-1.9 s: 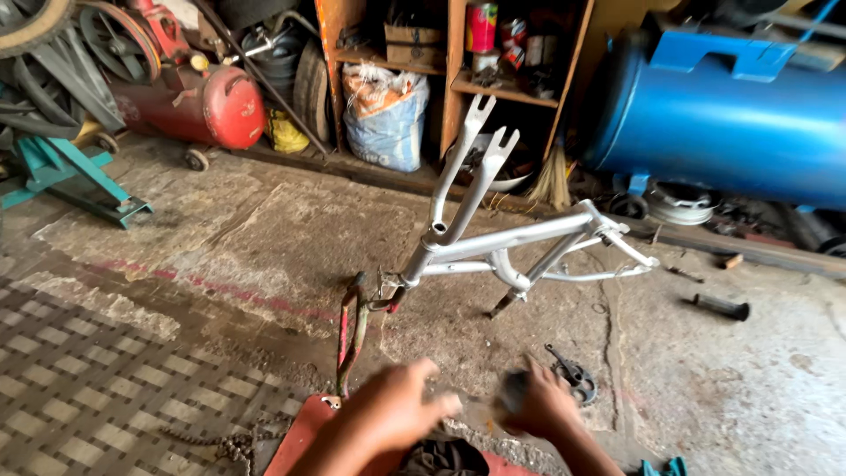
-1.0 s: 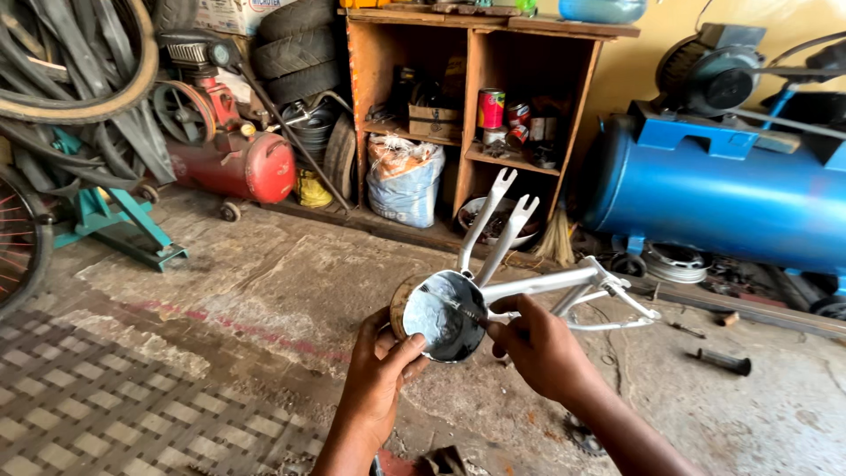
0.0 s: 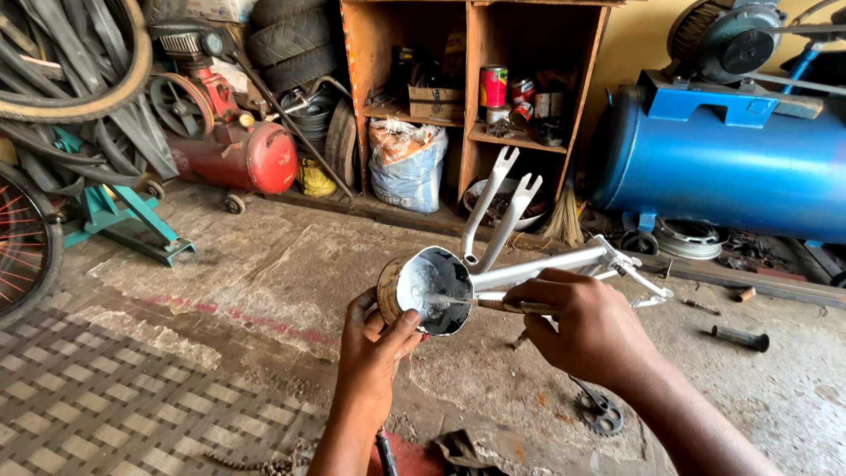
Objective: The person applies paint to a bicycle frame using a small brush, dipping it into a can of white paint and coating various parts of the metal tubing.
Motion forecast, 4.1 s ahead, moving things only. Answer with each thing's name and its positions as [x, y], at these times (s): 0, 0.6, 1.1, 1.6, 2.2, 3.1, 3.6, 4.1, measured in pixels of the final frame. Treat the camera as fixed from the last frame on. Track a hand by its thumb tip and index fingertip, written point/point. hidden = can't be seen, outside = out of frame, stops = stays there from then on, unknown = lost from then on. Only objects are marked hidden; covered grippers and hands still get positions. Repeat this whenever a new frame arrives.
open paint can with worn label: [426, 291] [435, 296] [441, 306] [439, 306] [439, 310] [442, 315] [437, 319] [436, 321]
paint-stained toothbrush: [492, 304] [490, 320] [497, 290] [497, 320] [500, 321] [499, 296] [504, 291] [506, 288]
left hand: [414, 314]/[388, 292] [430, 325]/[396, 287] [422, 321]/[399, 298] [422, 321]/[401, 302] [430, 325]/[400, 303] [424, 314]/[408, 316] [419, 309]/[408, 316] [416, 308]/[412, 319]
right hand: [530, 314]/[509, 297] [522, 324]/[501, 314] [535, 298]/[516, 289] [537, 315]/[514, 310] [541, 324]/[520, 315] [534, 314]/[518, 294] [534, 305]/[525, 290] [543, 299]/[529, 285]

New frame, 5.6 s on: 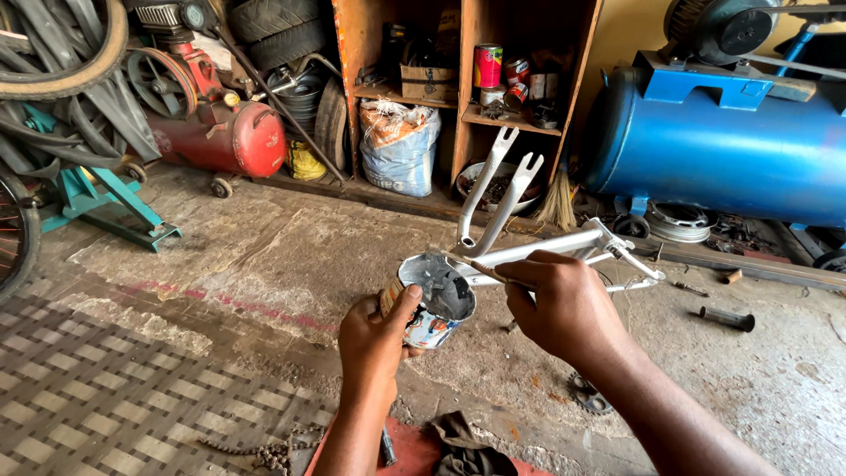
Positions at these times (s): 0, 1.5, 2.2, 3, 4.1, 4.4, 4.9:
left hand: [414, 289]/[409, 300] [407, 282]/[405, 295] [394, 277]/[407, 296] [395, 279]/[408, 296] [404, 281]/[412, 299] [398, 278]/[410, 299] [397, 278]/[409, 297]
right hand: [515, 286]/[502, 274] [509, 290]/[492, 282] [519, 285]/[506, 268] [517, 277]/[511, 266] stops

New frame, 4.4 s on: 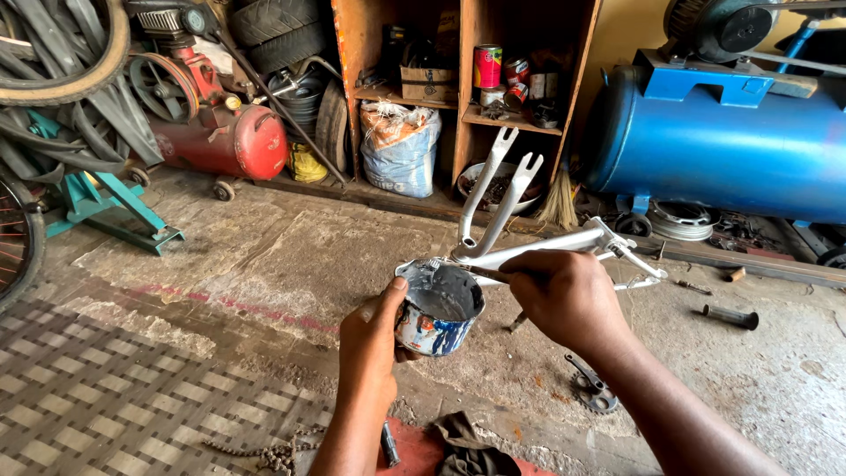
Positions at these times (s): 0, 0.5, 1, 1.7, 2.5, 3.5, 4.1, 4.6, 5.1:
paint-stained toothbrush: [478, 271] [485, 264] [486, 263] [476, 269] [479, 265] [486, 262] [513, 271] [492, 276] [505, 266]
left hand: [398, 282]/[411, 303] [397, 282]/[409, 301] [399, 283]/[409, 298] [409, 285]/[412, 297] [402, 283]/[412, 292] [402, 286]/[404, 294] [404, 288]/[383, 281] [405, 288]/[384, 279] [401, 285]/[394, 284]
right hand: [518, 277]/[509, 269] [519, 277]/[508, 267] [524, 275]/[516, 268] [510, 281]/[499, 268] [514, 281]/[505, 267] [518, 276]/[509, 265] [533, 275]/[522, 265] [527, 285]/[518, 275] [538, 274]/[529, 262]

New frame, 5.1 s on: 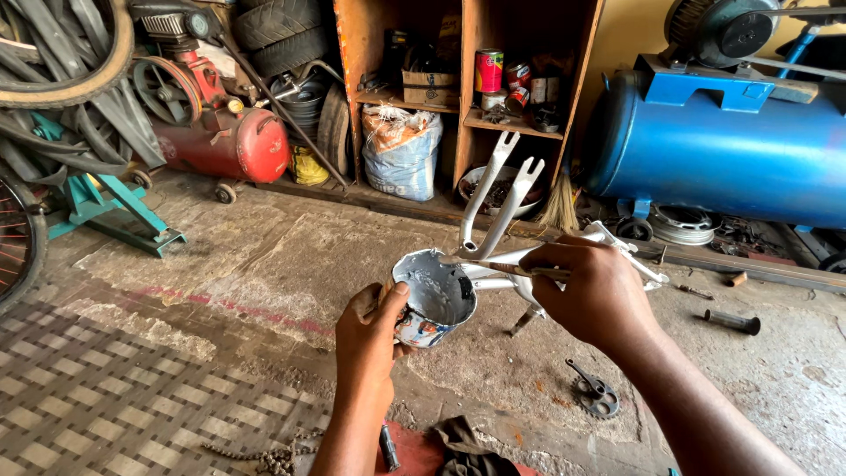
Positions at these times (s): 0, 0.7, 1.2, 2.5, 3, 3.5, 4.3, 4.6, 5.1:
open paint can with worn label: [430, 297] [428, 298] [423, 297] [429, 288] [436, 286] [440, 288] [436, 291] [432, 291] [467, 291]
paint-stained toothbrush: [505, 268] [507, 264] [516, 261] [486, 289] [484, 278] [478, 272] [514, 261] [508, 256] [543, 261]
left hand: [402, 287]/[395, 287] [391, 285]/[401, 294] [387, 285]/[396, 292] [396, 306]/[389, 278] [403, 301]/[407, 286] [406, 298]/[405, 282] [407, 294]/[403, 287] [401, 294]/[382, 284] [429, 277]/[417, 283]
right hand: [538, 277]/[529, 265] [540, 275]/[532, 262] [551, 272]/[542, 257] [519, 301]/[510, 287] [520, 287]/[507, 278] [517, 281]/[506, 278] [536, 270]/[528, 255] [538, 271]/[528, 256] [581, 270]/[575, 262]

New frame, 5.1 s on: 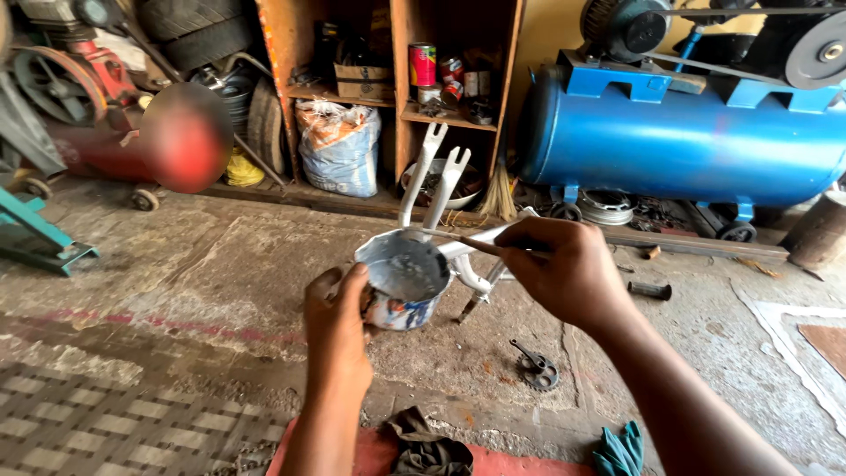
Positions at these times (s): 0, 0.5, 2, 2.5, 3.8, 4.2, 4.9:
open paint can with worn label: [403, 279] [296, 262] hidden outside [839, 237] outside outside
paint-stained toothbrush: [473, 243] [401, 239] hidden outside outside outside outside
left hand: [363, 267]/[353, 275] [229, 243]/[242, 268] unknown
right hand: [507, 249]/[502, 243] [413, 236]/[409, 231] unknown

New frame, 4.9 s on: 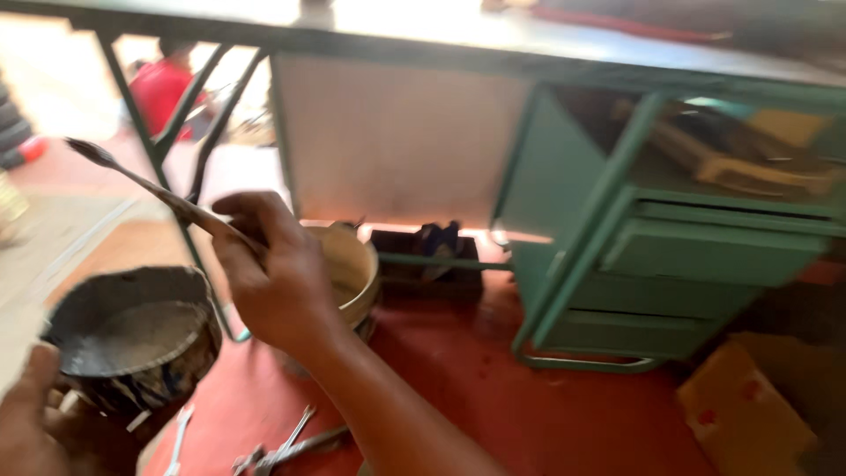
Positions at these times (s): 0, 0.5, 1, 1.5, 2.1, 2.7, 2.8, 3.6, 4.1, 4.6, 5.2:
open paint can with worn label: [132, 338] [339, 280] [356, 262] [296, 267] outside hidden hidden hidden hidden hidden hidden
paint-stained toothbrush: [165, 196] [344, 196] [389, 198] [333, 206] outside hidden hidden hidden hidden hidden hidden
left hand: [17, 328]/[59, 324] [290, 233]/[322, 238] [319, 251]/[321, 233] [246, 271]/[251, 264] unknown
right hand: [218, 234]/[222, 210] [397, 237]/[394, 212] [433, 213]/[432, 202] [375, 235]/[367, 207] outside unknown

